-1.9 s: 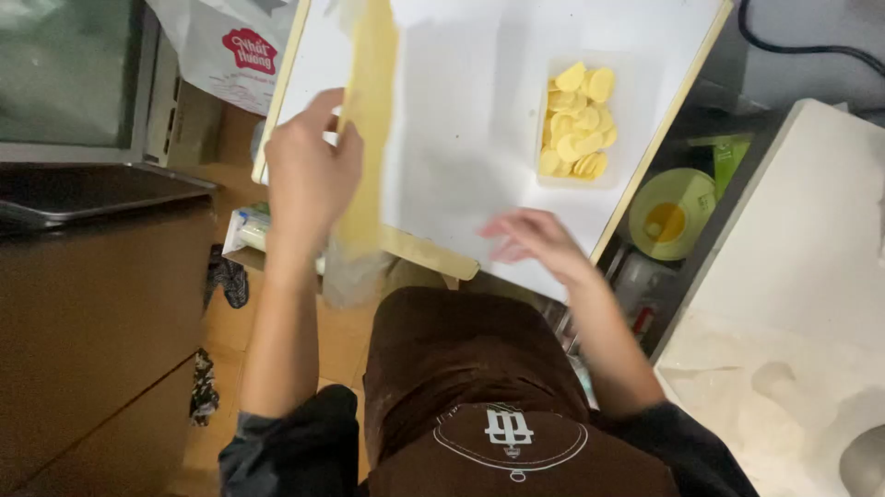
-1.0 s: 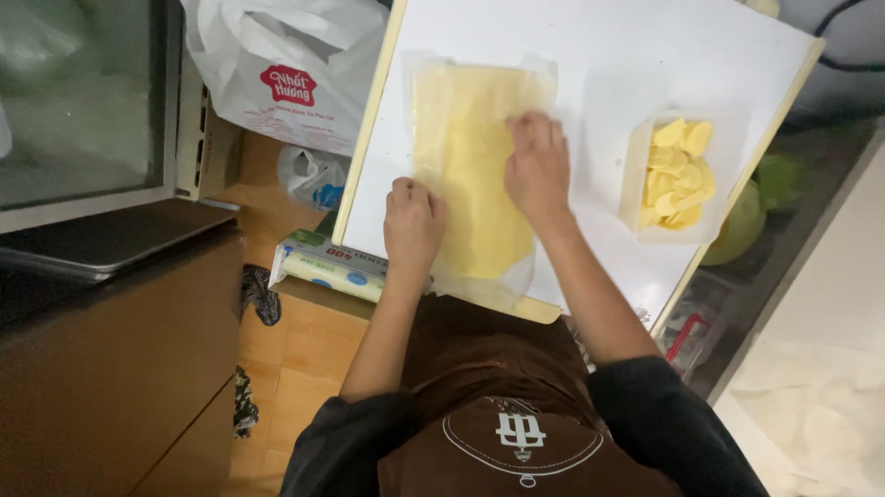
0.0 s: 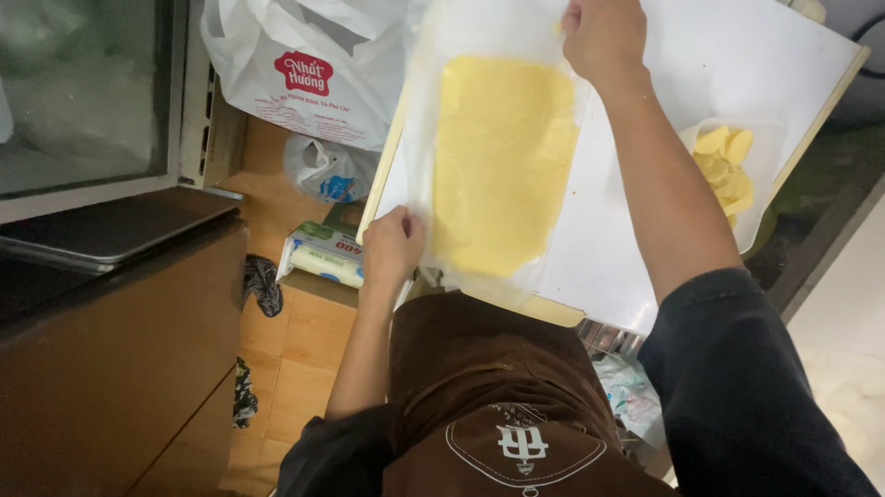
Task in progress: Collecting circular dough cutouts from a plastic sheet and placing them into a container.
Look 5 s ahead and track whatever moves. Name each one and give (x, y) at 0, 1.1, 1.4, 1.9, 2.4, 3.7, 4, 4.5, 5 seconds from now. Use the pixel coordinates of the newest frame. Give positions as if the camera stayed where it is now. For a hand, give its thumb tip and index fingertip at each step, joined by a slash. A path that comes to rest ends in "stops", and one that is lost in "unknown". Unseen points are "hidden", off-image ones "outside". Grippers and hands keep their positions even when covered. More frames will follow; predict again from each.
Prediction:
yellow dough sheet: (502, 163) (502, 163) (502, 163) (491, 175) (473, 177) (466, 171) (482, 171) (496, 162) (504, 158)
clear plastic sheet: (495, 152) (495, 153) (495, 157) (498, 164) (478, 174) (538, 180) (548, 180) (555, 175) (566, 179)
plastic container of dough rounds: (727, 173) (727, 173) (727, 173) (727, 173) (727, 173) (717, 187) (724, 180) stops
round dough cutouts: hidden hidden hidden hidden hidden hidden hidden (448, 182) (471, 180)
left hand: (411, 223)/(411, 230) (387, 246)/(392, 243) (402, 232)/(396, 227) (394, 163)/(386, 149) (400, 117)/(396, 128) (404, 159)/(412, 158) (427, 200)/(423, 185) (446, 188)/(446, 177) (448, 169)/(441, 167)
right hand: (577, 24)/(578, 32) (521, 215)/(520, 220) (563, 199)/(557, 209) (551, 171)/(552, 159) (530, 147)/(538, 160) (724, 247)/(712, 250) (719, 248)/(714, 222) (474, 207)/(469, 176) (471, 192)/(482, 184)

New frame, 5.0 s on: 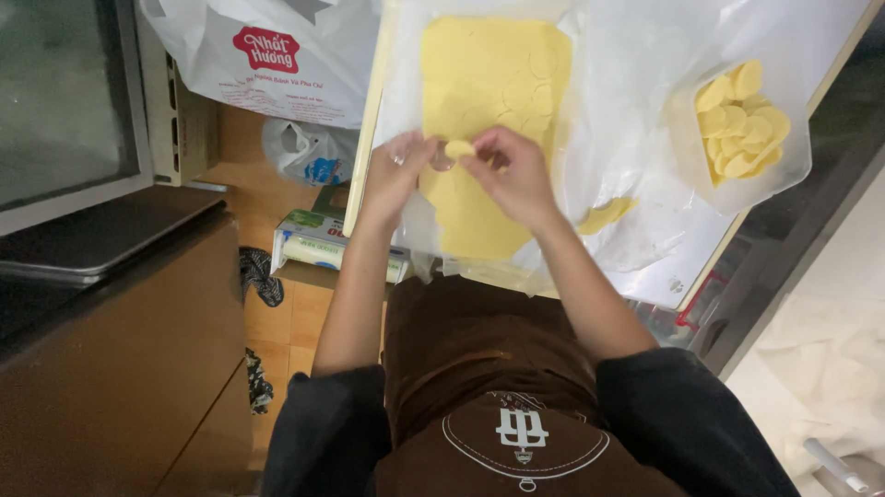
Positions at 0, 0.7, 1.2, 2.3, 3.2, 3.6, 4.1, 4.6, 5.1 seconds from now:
yellow dough sheet: (494, 121) (494, 137) (512, 131) (514, 139) (507, 150) (516, 139) (495, 135) (501, 139) (500, 144)
clear plastic sheet: (564, 138) (569, 139) (556, 176) (564, 179) (557, 187) (574, 178) (564, 145) (566, 148) (563, 153)
round dough cutouts: (459, 149) (467, 130) (510, 93) (500, 95) (485, 105) (533, 96) hidden hidden hidden
left hand: (434, 139)/(427, 136) (450, 113)/(443, 112) (473, 85)/(477, 76) (466, 74)/(474, 92) (457, 81)/(462, 104) (460, 145)/(462, 90) (404, 175)/(420, 177) (436, 187)/(440, 191) (437, 187)/(437, 193)
right hand: (461, 163)/(471, 152) (473, 141)/(476, 126) (521, 94)/(516, 86) (502, 103)/(509, 78) (483, 118)/(488, 107) (530, 114)/(537, 93) (683, 156)/(692, 175) (454, 207)/(464, 193) (452, 213)/(458, 207)

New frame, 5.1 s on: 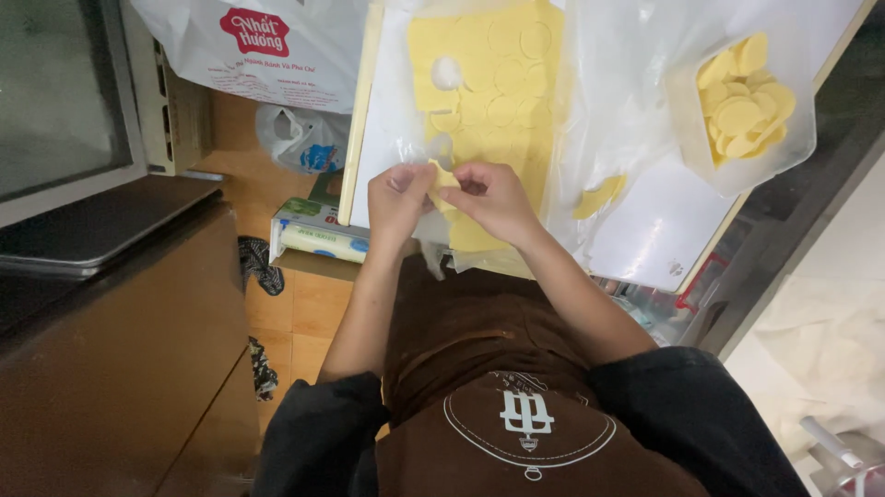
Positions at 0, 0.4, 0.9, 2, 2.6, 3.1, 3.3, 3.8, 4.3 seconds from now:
round dough cutout: (445, 186) (447, 187) (464, 165) (469, 169) hidden hidden hidden hidden hidden
left hand: (429, 171)/(429, 177) (427, 173)/(430, 179) (423, 175)/(425, 159) (449, 165)/(452, 171) (412, 208)/(374, 182) (453, 202)/(434, 186) (438, 195)/(439, 188) (468, 248)/(454, 209) (468, 245)/(455, 213)
right hand: (444, 197)/(450, 191) (452, 193)/(452, 182) (464, 174)/(469, 150) (470, 174)/(464, 148) (760, 119)/(777, 105) (468, 213)/(469, 188) (455, 217)/(465, 197) (452, 204)/(458, 165) (464, 208)/(466, 196)

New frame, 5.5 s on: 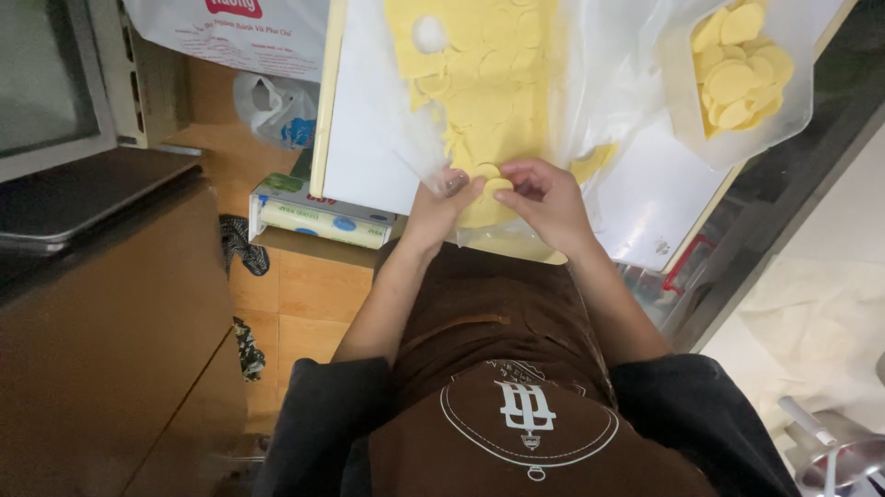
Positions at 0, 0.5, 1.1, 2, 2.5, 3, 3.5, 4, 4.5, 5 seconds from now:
yellow dough sheet: (487, 94) (487, 94) (484, 78) (491, 90) (490, 83) (487, 77) (492, 64) (492, 88) (509, 96) (502, 97)
clear plastic sheet: (553, 108) (554, 106) (557, 93) (555, 88) (552, 88) (548, 90) (564, 68) (542, 109) (559, 111) (555, 111)
round dough cutout: hidden hidden hidden hidden outside outside (809, 75) hidden hidden hidden
round dough cutouts: hidden hidden hidden hidden hidden hidden hidden hidden outside (551, 21)
left hand: (485, 178)/(468, 183) (458, 167)/(443, 163) (392, 73)/(381, 57) outside outside outside outside outside outside outside
right hand: (491, 198)/(501, 168) (479, 194)/(488, 174) (787, 88)/(817, 72) (495, 14)/outside (479, 21)/outside outside (800, 81)/(819, 52) (563, 36)/outside (550, 34)/outside (540, 41)/(563, 40)

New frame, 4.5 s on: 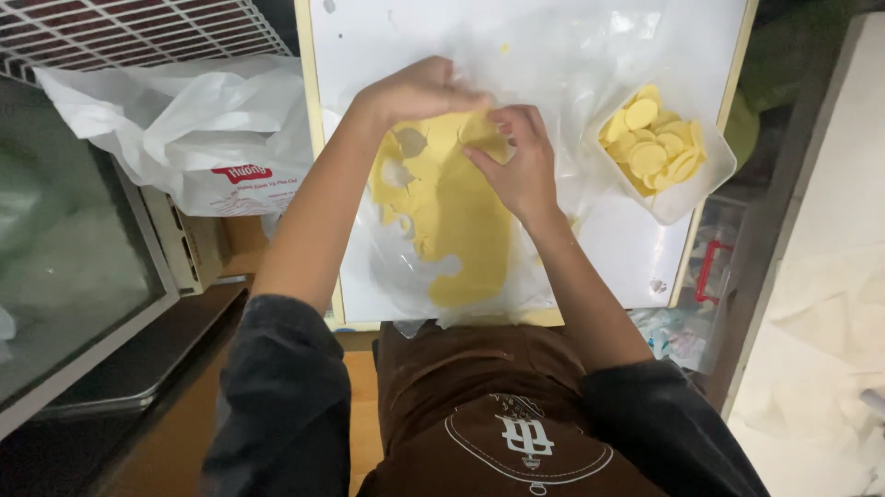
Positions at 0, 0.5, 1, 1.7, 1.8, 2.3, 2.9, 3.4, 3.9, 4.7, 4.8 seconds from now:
yellow dough sheet: (456, 200) (445, 209) (434, 216) (439, 220) (442, 219) (441, 228) (444, 227) (432, 230) (423, 240) (417, 196) (417, 196)
clear plastic sheet: (501, 200) (493, 209) (507, 181) (499, 197) (499, 196) (501, 177) (493, 226) (482, 226) (493, 194) (483, 172) (483, 172)
round dough cutouts: (474, 135) (459, 150) (411, 170) (687, 145) (664, 142) stops
round dough cutouts: hidden hidden hidden hidden hidden (442, 194) (471, 190) (467, 202) (418, 216) (539, 201) (533, 204)
left hand: (476, 104)/(450, 84) (454, 120)/(414, 123) (410, 140)/(410, 147) (434, 169)/(409, 166) (428, 173)/(422, 173) (442, 168)/(441, 167) (452, 154)/(455, 158) (442, 169)/(416, 188) (406, 188)/(406, 185) (487, 206)/(488, 190) (506, 216)/(507, 204)
right hand: (470, 155)/(489, 124) (464, 162)/(479, 158) (416, 187)/(414, 149) (694, 151)/(709, 136) (685, 147)/(700, 132) (438, 201)/(449, 209) (466, 204)/(485, 168) (460, 212)/(470, 199) (413, 226)/(418, 214) (540, 201)/(546, 189) (532, 207)/(534, 194)

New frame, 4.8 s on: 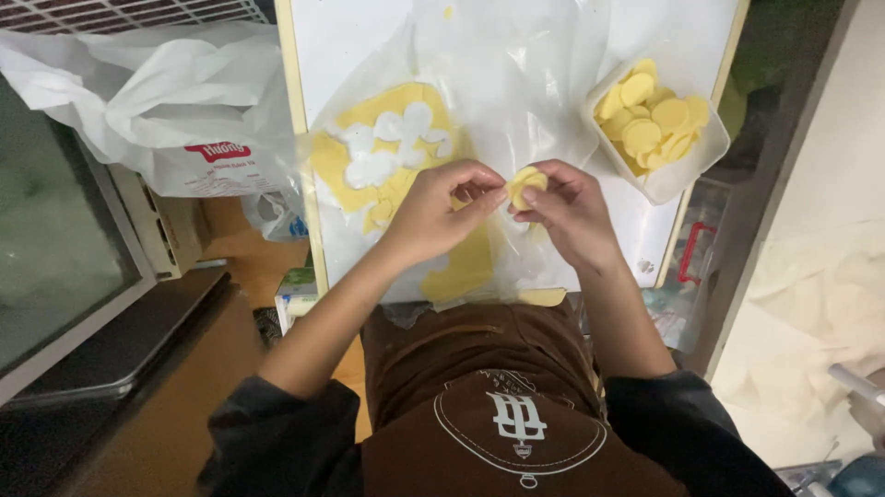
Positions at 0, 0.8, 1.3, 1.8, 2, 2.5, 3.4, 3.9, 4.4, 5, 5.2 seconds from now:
yellow dough sheet: (407, 185) (407, 185) (414, 186) (418, 173) (421, 171) (418, 184) (421, 173) (430, 163) (420, 170) (414, 171) (411, 172)
clear plastic sheet: (477, 149) (477, 149) (482, 169) (481, 173) (478, 174) (470, 181) (475, 174) (482, 168) (479, 172) stops
round dough cutouts: (527, 188) (652, 120) stops
left hand: (501, 202)/(501, 189) (331, 231)/(297, 220) (340, 224)/(340, 229) (308, 245)/(289, 239) (385, 308)/(382, 302) (414, 273)/(408, 267) (430, 255)/(413, 237) (441, 230)/(428, 225) (436, 242)/(423, 233) (413, 243)/(419, 249) (417, 273)/(391, 272)
right hand: (527, 191)/(528, 178) (542, 161)/(564, 143) (507, 190)/(512, 161) (484, 242)/(485, 233) (439, 319)/(445, 294) (430, 296)/(430, 293) (448, 266)/(443, 263) (469, 236)/(462, 232) (440, 240)/(440, 227) (435, 246)/(443, 238) (443, 238)/(445, 228)

